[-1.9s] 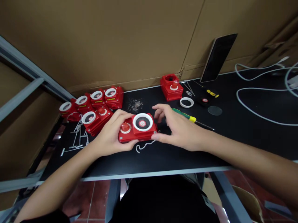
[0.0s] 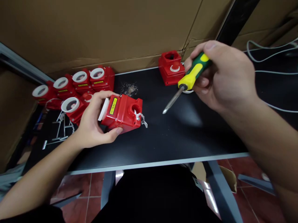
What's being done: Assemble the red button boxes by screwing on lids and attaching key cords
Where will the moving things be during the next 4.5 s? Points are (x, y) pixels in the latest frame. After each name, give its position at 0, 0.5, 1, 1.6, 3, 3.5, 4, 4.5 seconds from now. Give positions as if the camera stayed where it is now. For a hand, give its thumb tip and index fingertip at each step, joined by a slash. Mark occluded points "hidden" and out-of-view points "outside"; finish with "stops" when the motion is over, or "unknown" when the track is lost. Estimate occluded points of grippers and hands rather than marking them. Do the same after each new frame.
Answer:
green and yellow screwdriver: (189, 81) (175, 92) (174, 93) (163, 104) (165, 105) (164, 105) (164, 104) (165, 107)
left hand: (124, 128)/(118, 98) (126, 132)/(122, 99) (128, 134)/(124, 97) (127, 125)/(125, 105) (125, 119)/(119, 99) stops
right hand: (197, 50)/(194, 59) (189, 60)/(187, 73) (189, 59)/(185, 71) (161, 89)/(172, 100) (161, 97)/(168, 106) (161, 109)/(164, 103) (160, 113)/(161, 103) (158, 104)/(173, 110)

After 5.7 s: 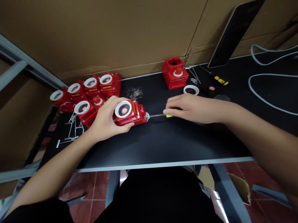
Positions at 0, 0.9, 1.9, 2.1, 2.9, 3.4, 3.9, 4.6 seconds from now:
left hand: (132, 123)/(129, 103) (133, 125)/(132, 106) (130, 123)/(128, 106) (130, 124)/(128, 106) (131, 124)/(129, 106) (130, 123)/(129, 106) (131, 124)/(129, 106) (136, 126)/(135, 106)
right hand: (160, 115)/(172, 119) (166, 123)/(170, 119) (175, 124)/(174, 117) (174, 124)/(172, 117) (172, 124)/(172, 116) (173, 123)/(172, 116) (175, 121)/(172, 114) (165, 120)/(165, 119)

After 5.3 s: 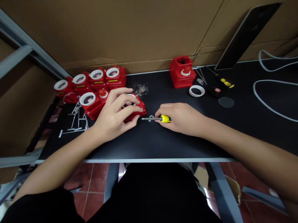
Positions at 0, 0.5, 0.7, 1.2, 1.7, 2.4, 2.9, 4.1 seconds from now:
green and yellow screwdriver: (164, 118) (168, 112) (168, 112) (165, 112) (174, 99) (166, 125) stops
white key cord: (151, 118) (157, 122) (153, 121) (152, 122) (156, 115) (151, 124) (152, 125) (152, 130)
left hand: (135, 114)/(140, 112) (151, 137)/(151, 124) (155, 135)/(152, 122) (157, 132)/(153, 130) (156, 134)/(155, 134) (157, 132)/(151, 127) (156, 125)/(152, 129) (159, 131)/(152, 130)
right hand: (158, 121)/(156, 120) (154, 123)/(160, 120) (152, 125)/(158, 120) (150, 122)/(156, 119) (156, 103)/(163, 102) (155, 130)/(158, 132) (152, 131)/(155, 130) (153, 134)/(155, 132)

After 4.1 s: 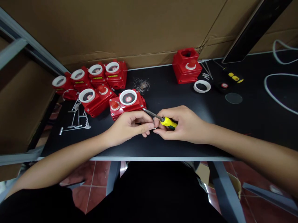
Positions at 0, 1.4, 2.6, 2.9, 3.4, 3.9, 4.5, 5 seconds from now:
green and yellow screwdriver: (167, 122) (174, 112) (207, 65) (208, 66) (172, 117) (236, 45) (235, 45) (198, 76)
white key cord: (155, 128) (158, 122) (160, 122) (160, 125) (154, 124) (210, 48) (198, 63) (198, 63)
small screw with white cord piece: hidden (172, 128) hidden hidden (197, 67) stops
left hand: (162, 130)/(154, 128) (160, 128)/(148, 129) (149, 131)/(146, 132) (153, 129)/(149, 127) (155, 127)/(148, 127) (155, 126)/(150, 128) (144, 120)/(144, 125) (134, 112)/(131, 88)
right hand: (155, 132)/(157, 130) (164, 126)/(167, 122) (192, 70)/(188, 66) (184, 76)/(184, 71) (157, 130)/(158, 127) (209, 51)/(213, 51) (219, 53)/(217, 41) unknown

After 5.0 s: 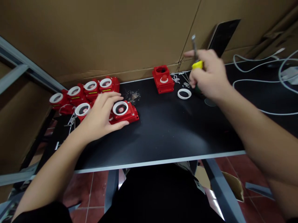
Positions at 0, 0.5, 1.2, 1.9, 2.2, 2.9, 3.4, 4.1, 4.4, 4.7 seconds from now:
red button box with white ring: (123, 113) (125, 115) (130, 118) (133, 122) stops
green and yellow screwdriver: (179, 87) (158, 109) (164, 82) (154, 62) (151, 80) (149, 79) (150, 84) (140, 90) (144, 88) (149, 91)
left hand: (127, 121)/(123, 100) (129, 124)/(126, 103) (136, 131)/(132, 110) (138, 135)/(134, 115) (139, 134)/(133, 117) (139, 134)/(133, 116) (140, 135)/(135, 115) stops

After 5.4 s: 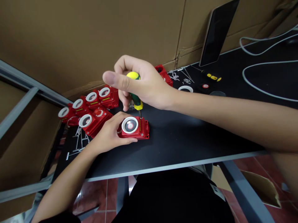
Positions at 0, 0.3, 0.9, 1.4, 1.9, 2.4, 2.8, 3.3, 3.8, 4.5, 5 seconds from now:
green and yellow screwdriver: (136, 99) (135, 101) (130, 103) (127, 101) (127, 99) (130, 101) (128, 95) (130, 96) (130, 97) (128, 93) (129, 95)
right hand: (87, 77)/(122, 82) (84, 86)/(123, 87) (103, 88)/(116, 84) (94, 87)/(108, 82) (113, 55)/(108, 86) (99, 78)/(122, 88) (116, 46)/(117, 98) (114, 56)/(121, 88) (107, 66)/(122, 90) (113, 54)/(120, 91) (114, 47)/(121, 95)

